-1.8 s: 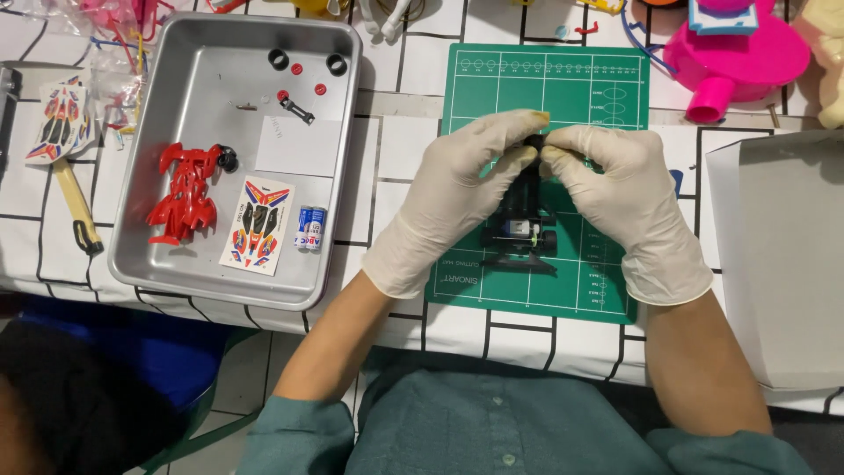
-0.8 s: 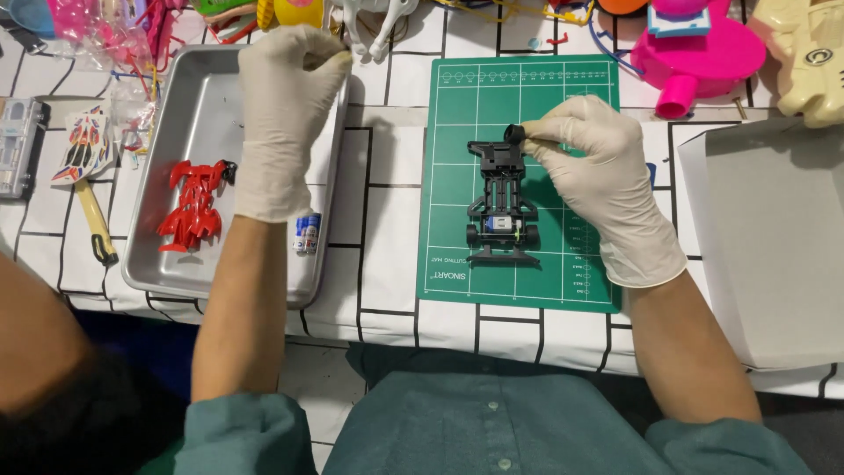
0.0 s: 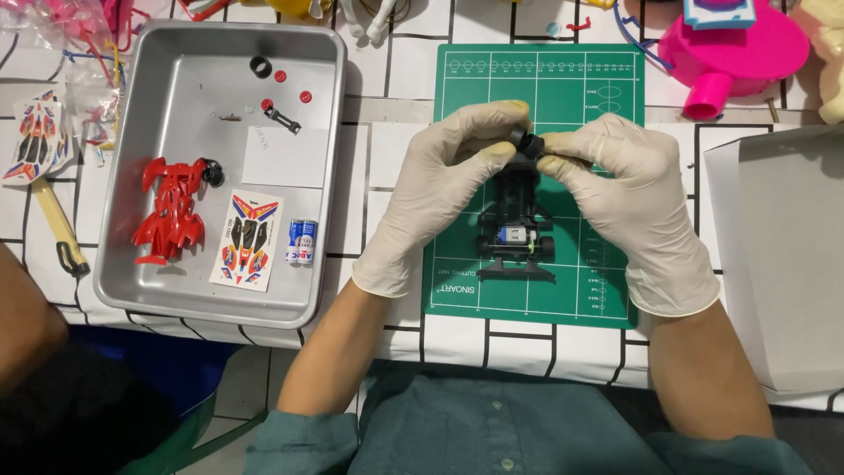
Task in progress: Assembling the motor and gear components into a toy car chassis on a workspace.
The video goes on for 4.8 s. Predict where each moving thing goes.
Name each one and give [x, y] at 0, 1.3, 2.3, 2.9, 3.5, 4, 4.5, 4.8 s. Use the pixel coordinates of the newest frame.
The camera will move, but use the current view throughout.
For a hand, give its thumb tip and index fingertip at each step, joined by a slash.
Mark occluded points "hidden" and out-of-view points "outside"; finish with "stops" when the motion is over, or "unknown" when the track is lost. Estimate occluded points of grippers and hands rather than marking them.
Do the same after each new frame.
black wheel hub with metal axle: [533, 146] [531, 160] [524, 160] [520, 160] [524, 156] [522, 148] [523, 151] [525, 143]
black rubber tire: [518, 137] [523, 154] [517, 156] [513, 158] [518, 153] [518, 146] [519, 150] [520, 141]
left hand: [514, 149]/[523, 113] [525, 167]/[524, 155] [519, 167]/[517, 157] [519, 171]/[514, 152] [508, 157]/[510, 154] [509, 151]/[508, 146] [509, 159]/[511, 149] [510, 151]/[513, 140]
right hand: [539, 158]/[542, 142] [539, 165]/[538, 157] [530, 165]/[532, 162] [526, 166]/[524, 167] [529, 158]/[530, 160] [527, 151]/[532, 144] [527, 157]/[529, 169] [529, 152]/[531, 151]

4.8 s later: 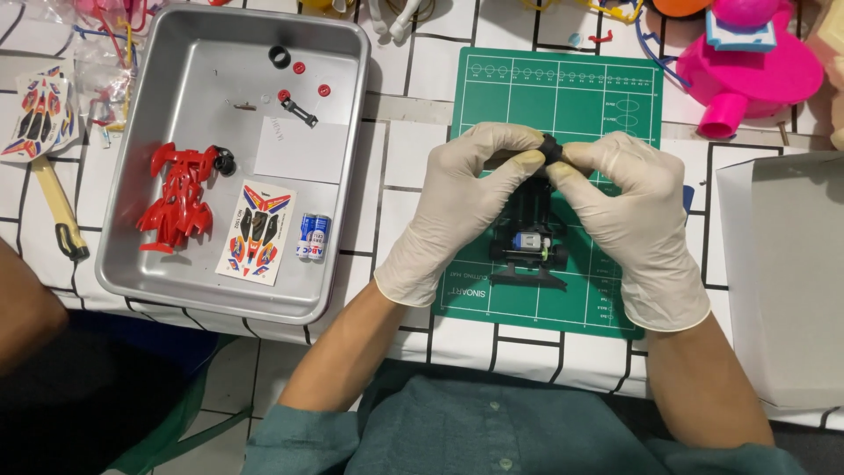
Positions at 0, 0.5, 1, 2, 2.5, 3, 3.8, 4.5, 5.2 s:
right hand: [556, 160]/[559, 160] [549, 155]/[550, 163] [551, 162]/[552, 168] [561, 156]/[562, 159] [563, 151]/[569, 144] [559, 157]/[564, 146] [555, 161]/[551, 154] stops

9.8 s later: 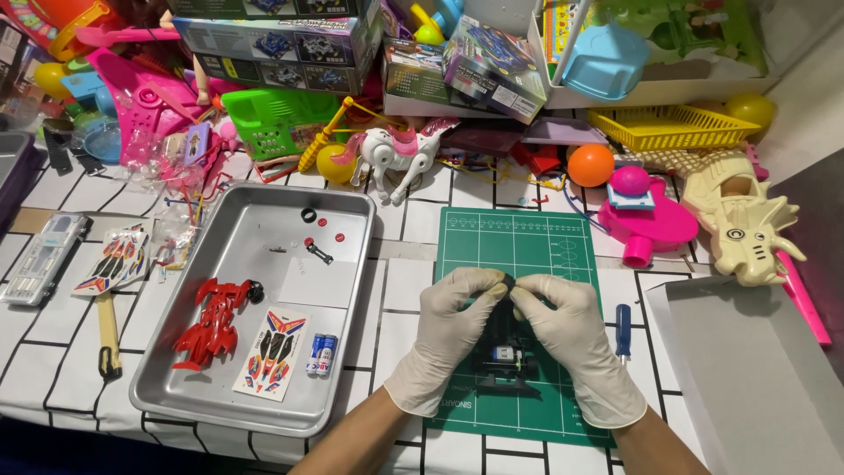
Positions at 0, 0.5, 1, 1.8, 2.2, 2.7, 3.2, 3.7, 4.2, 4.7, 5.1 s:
left hand: [505, 288]/[505, 281] [509, 293]/[507, 283] [506, 285]/[503, 275] [507, 283]/[506, 273] [506, 288]/[505, 279] [507, 281]/[509, 275] [509, 285]/[511, 271] [509, 286]/[508, 277] [508, 288]/[509, 278] [506, 285]/[509, 282] [500, 278]/[503, 262]

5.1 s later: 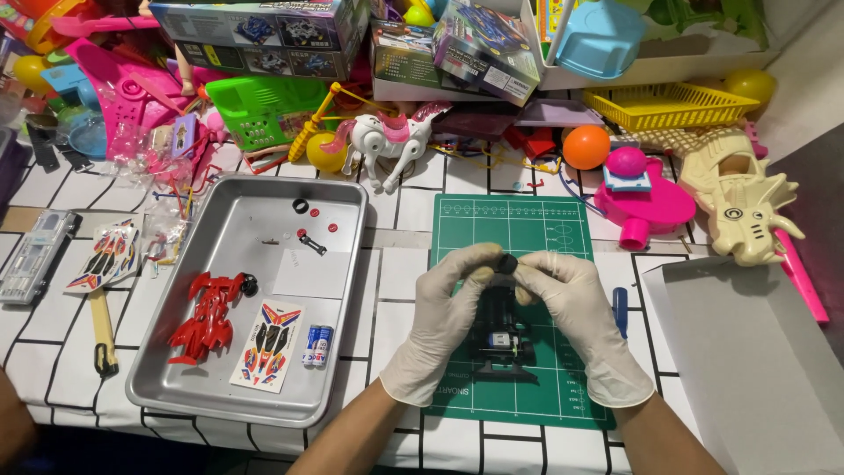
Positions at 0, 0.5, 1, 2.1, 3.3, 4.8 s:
black wheel hub with metal axle: [506, 265] hidden hidden [500, 263] [497, 268] [557, 251]
black rubber tire: [505, 264] hidden hidden [498, 262] [497, 267] [557, 249]
left hand: [493, 265]/[495, 248] [432, 263]/[492, 216] [436, 272]/[495, 215] [495, 266]/[492, 249] [494, 270]/[494, 252] [498, 296]/[481, 246]
right hand: [515, 274]/[508, 274] [474, 320]/[462, 316] [473, 318]/[464, 318] [504, 276]/[498, 275] [489, 297]/[487, 290] [544, 257]/[547, 233]

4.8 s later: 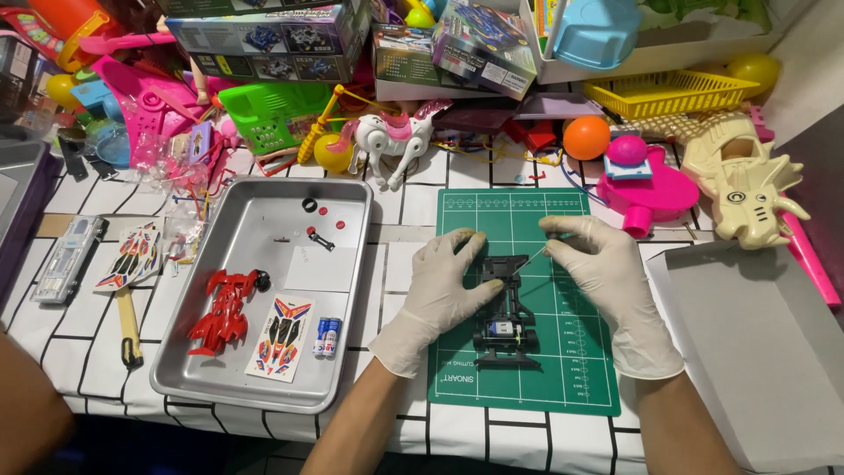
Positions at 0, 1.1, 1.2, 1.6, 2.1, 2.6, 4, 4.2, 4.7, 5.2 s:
black wheel hub with metal axle: [555, 239] hidden hidden hidden hidden [540, 269] [532, 272] stops
black rubber tire: [555, 237] hidden hidden hidden hidden [540, 269] [532, 272] stops
left hand: [500, 286]/[483, 238] [500, 283]/[494, 247] [501, 283]/[495, 247] [501, 286]/[495, 249] [492, 288]/[494, 242] [490, 289]/[494, 245] [485, 284]/[491, 250] [482, 282]/[490, 249] [474, 283]/[483, 256] [431, 264]/[431, 229]
right hand: [542, 245]/[545, 222] [571, 280]/[554, 265] [570, 280]/[554, 263] [559, 280]/[545, 266] [544, 281]/[531, 267] [537, 285]/[532, 264] [532, 286]/[529, 266] stops

